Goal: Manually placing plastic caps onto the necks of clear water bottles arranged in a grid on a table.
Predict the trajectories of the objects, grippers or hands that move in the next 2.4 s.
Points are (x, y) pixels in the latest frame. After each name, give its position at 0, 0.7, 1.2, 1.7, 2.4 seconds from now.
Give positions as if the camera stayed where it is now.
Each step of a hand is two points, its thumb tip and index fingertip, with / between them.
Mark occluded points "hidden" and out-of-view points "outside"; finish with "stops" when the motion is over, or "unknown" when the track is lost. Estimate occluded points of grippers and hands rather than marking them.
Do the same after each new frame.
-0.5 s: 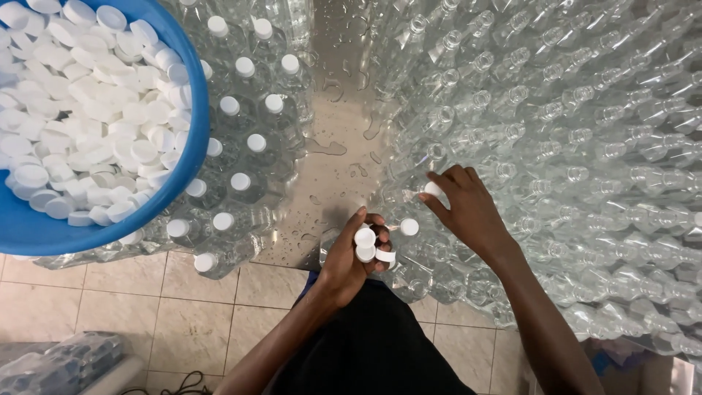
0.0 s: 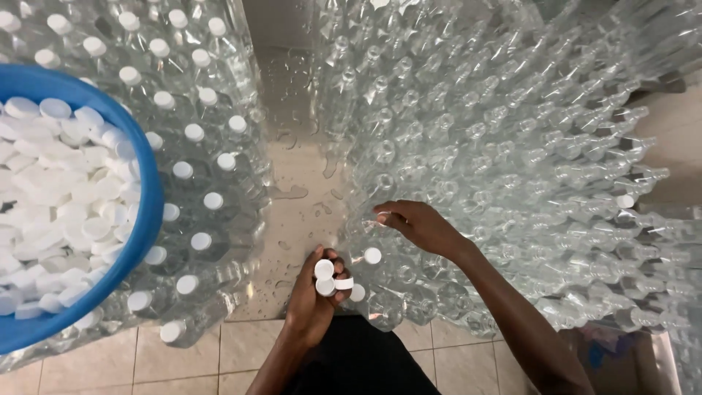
white plastic bottle cap: (324, 269) (340, 259) (371, 244) (399, 190) (384, 182)
handful of white bottle caps: (331, 284) (346, 275) (351, 274) (328, 279) (333, 286)
left hand: (322, 246)/(334, 259) (335, 235)/(352, 244) (339, 236)/(362, 246) (316, 244)/(334, 253) (316, 244)/(350, 246)
right hand: (381, 218)/(372, 211) (366, 244)/(358, 218) (373, 260)/(366, 234) (399, 188)/(394, 180) (382, 176)/(381, 180)

